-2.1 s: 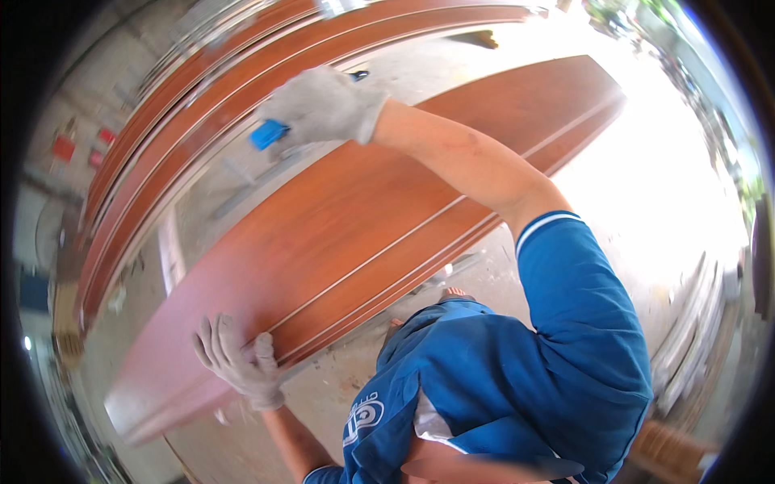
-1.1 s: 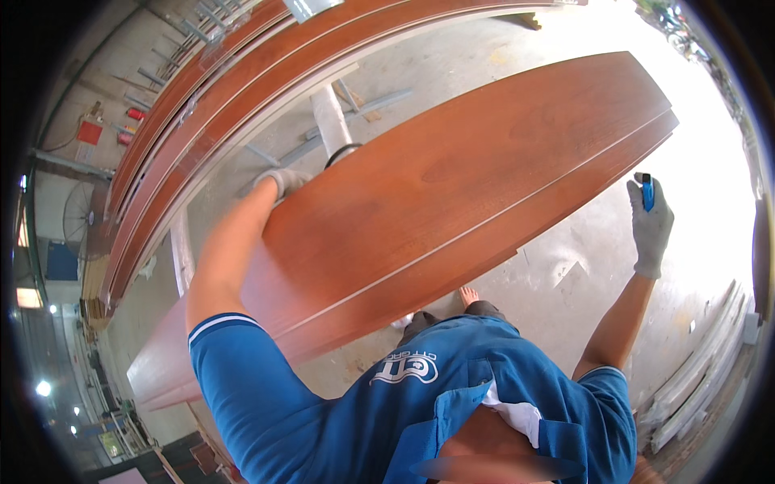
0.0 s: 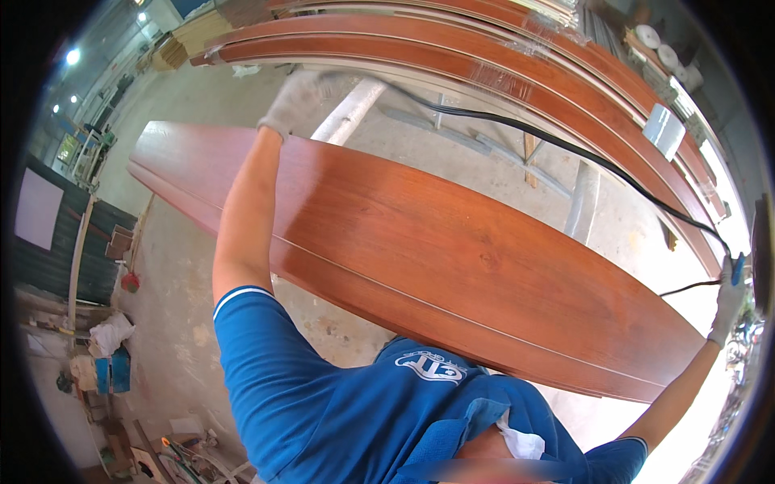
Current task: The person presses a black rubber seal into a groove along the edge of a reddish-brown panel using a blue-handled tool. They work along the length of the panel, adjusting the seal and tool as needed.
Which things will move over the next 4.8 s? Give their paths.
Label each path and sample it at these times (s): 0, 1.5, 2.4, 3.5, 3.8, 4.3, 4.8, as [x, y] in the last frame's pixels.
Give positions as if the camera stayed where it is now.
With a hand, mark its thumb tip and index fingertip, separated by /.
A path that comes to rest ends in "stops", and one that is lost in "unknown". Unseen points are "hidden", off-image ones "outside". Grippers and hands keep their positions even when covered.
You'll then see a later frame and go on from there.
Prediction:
blue-handled utility tool: [737, 269] [400, 19] [141, 187] [143, 171] [140, 168] [142, 162] [143, 157]
black rubber seal strip: [569, 148] [171, 133] [133, 190] [137, 166] [132, 164] [127, 161] [125, 163]
left hand: [332, 76]/[337, 66] [104, 201]/[118, 193] [124, 194]/[127, 186] [139, 161]/[139, 156] [139, 162]/[138, 157] [139, 173]/[140, 172] [140, 170]/[140, 172]
right hand: [724, 264]/[733, 259] [359, 32]/[383, 21] [141, 194]/[142, 186] [145, 169]/[142, 162] [143, 168]/[140, 159] stops

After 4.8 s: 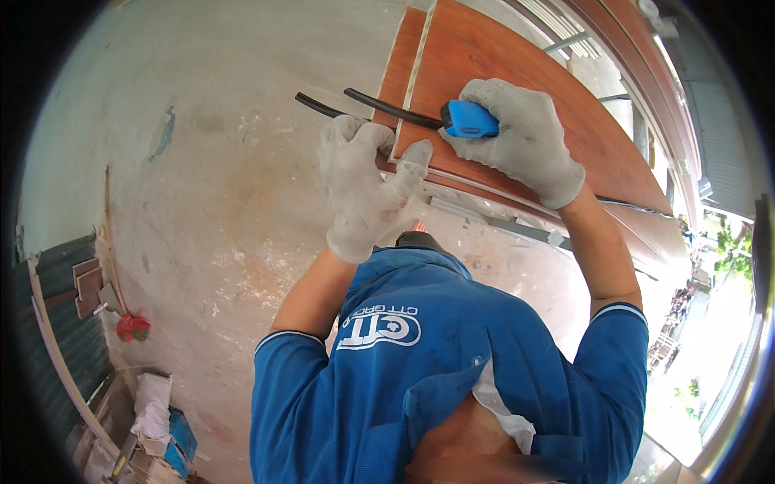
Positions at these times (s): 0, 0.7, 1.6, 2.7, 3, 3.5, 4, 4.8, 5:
blue-handled utility tool: [472, 120] [545, 135] [450, 147] [534, 181] [575, 203] [410, 127] [619, 242] [642, 267] [643, 260]
black rubber seal strip: [603, 200] [495, 149] [573, 192] [546, 172] [544, 172] [549, 172] [551, 177] [583, 216] [593, 211]
left hand: [427, 154]/[395, 154] [400, 116]/[393, 105] [395, 120]/[391, 91] [377, 106]/[383, 84] [381, 105]/[384, 83] [365, 80]/[374, 77] [377, 70]/[370, 48] [580, 189]/[595, 170] [647, 229]/[642, 214]
right hand: [452, 134]/[464, 110] [530, 158]/[539, 106] [479, 180]/[474, 154] [546, 204]/[550, 182] [575, 216]/[581, 199] [443, 157]/[433, 129] [616, 240]/[622, 228] [641, 267]/[644, 252] [647, 265]/[653, 248]

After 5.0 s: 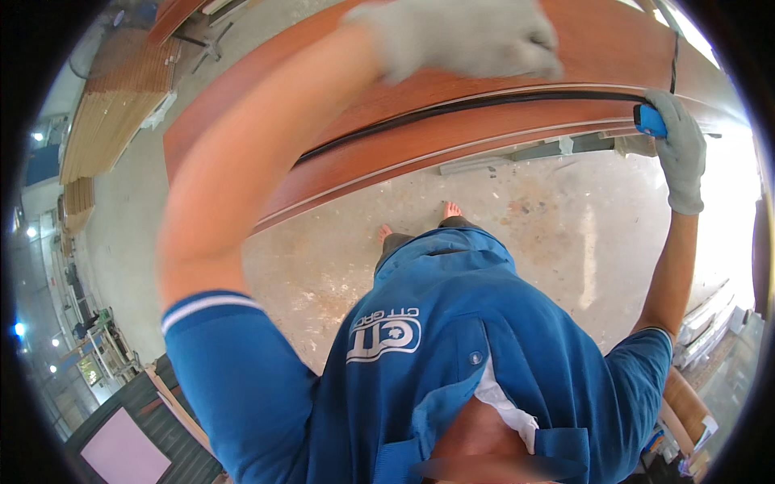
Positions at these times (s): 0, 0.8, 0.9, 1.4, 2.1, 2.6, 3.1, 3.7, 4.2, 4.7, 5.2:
blue-handled utility tool: [650, 120] [421, 166] [374, 175] [387, 164] [524, 102] [506, 103] [598, 110] [642, 94] [638, 99] [676, 118] [689, 126]
black rubber seal strip: [521, 98] [481, 118] [477, 126] [503, 141] [557, 83] [577, 105] [604, 119] [634, 80] [637, 92] [677, 118] [630, 111]
left hand: [551, 70]/[535, 54] [612, 124]/[610, 106] [615, 130]/[616, 112] [632, 134]/[625, 116] [660, 130]/[655, 117] [678, 122]/[674, 109] [687, 127]/[682, 113] [717, 105]/[714, 103] [712, 120]/[710, 113] [714, 117]/[711, 108] [686, 76]/[678, 56]
right hand: [664, 122]/[651, 90] [454, 192]/[445, 148] [414, 205]/[399, 168] [436, 187]/[440, 176] [551, 133]/[554, 111] [537, 144]/[531, 111] [620, 132]/[616, 108] [651, 120]/[649, 102] [649, 129]/[647, 115] [677, 118]/[676, 94] [688, 116]/[687, 105]

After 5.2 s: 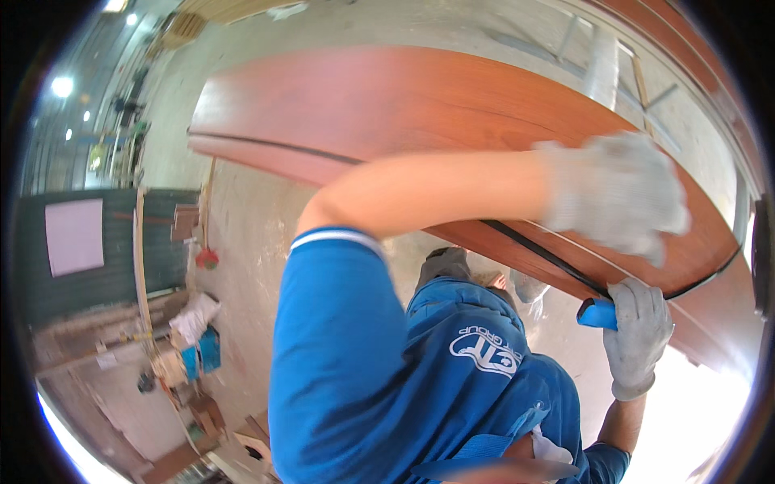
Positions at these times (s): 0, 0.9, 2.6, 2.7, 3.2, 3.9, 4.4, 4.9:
blue-handled utility tool: [599, 315] [614, 322] hidden [441, 246] [432, 219] [582, 301] [483, 220] [634, 292]
black rubber seal strip: [533, 248] [480, 215] hidden hidden [524, 252] [545, 249] [560, 240] [585, 225]
left hand: [642, 253]/[653, 223] [585, 292]/[588, 276] unknown
right hand: [612, 304]/[616, 290] [623, 314]/[626, 297] [431, 248]/[425, 226] [371, 237]/[371, 222] [440, 249]/[457, 251] [579, 321]/[594, 299] [485, 268]/[493, 247] [634, 315]/[644, 305]

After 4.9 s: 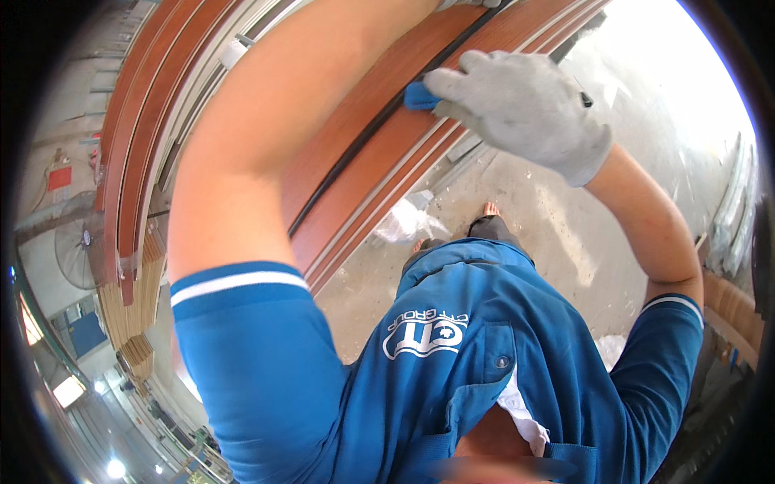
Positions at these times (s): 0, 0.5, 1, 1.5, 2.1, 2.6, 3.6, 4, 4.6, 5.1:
blue-handled utility tool: [424, 96] [377, 180] [424, 175] [491, 55] [446, 95] outside hidden hidden hidden outside
black rubber seal strip: [369, 131] [388, 98] [437, 105] [447, 115] [441, 91] [454, 62] outside outside outside [419, 119]
left hand: outside outside outside outside outside outside outside outside outside [418, 105]/[388, 64]
right hand: [458, 100]/[449, 81] [429, 187]/[419, 170] [341, 238]/[348, 226] [513, 57]/[505, 41] [498, 87]/[489, 83] outside unknown

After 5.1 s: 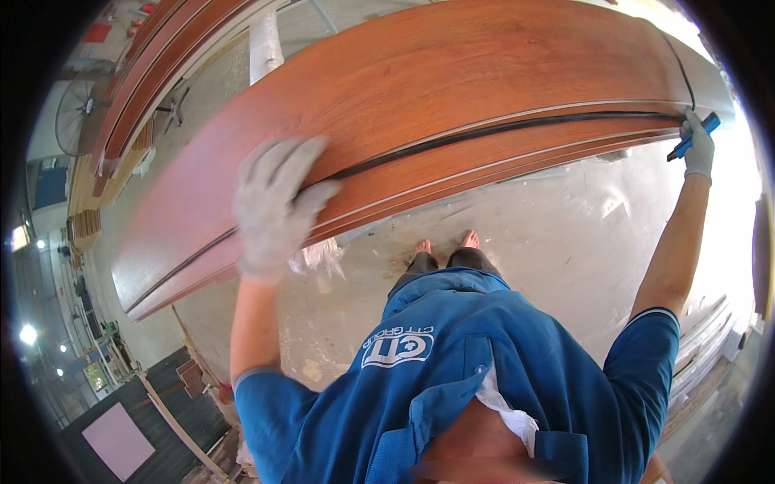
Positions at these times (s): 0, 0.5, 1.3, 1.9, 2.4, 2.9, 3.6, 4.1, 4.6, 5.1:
blue-handled utility tool: [694, 137] [702, 134] [699, 141] [693, 131] [703, 125] [708, 137] [699, 133] [698, 129] [714, 146] [723, 157]
black rubber seal strip: [400, 154] [393, 173] [585, 110] [459, 124] [379, 170] [432, 168] [562, 116] [635, 103] [642, 103] [610, 105]
left hand: [342, 187]/[330, 144] [329, 186]/[335, 150] [557, 115]/[568, 106] [460, 142]/[467, 97] [330, 187]/[318, 178] [405, 166]/[396, 158] [559, 114]/[559, 108] [629, 103]/[625, 95] [623, 100]/[618, 93] [619, 102]/[619, 97]
right hand: [688, 108]/[686, 111] [690, 113]/[691, 114] [708, 113]/[700, 107] [686, 102]/[683, 109] [690, 110]/[694, 123] [691, 115]/[696, 126] [685, 111]/[699, 122] [686, 111]/[681, 115] unknown

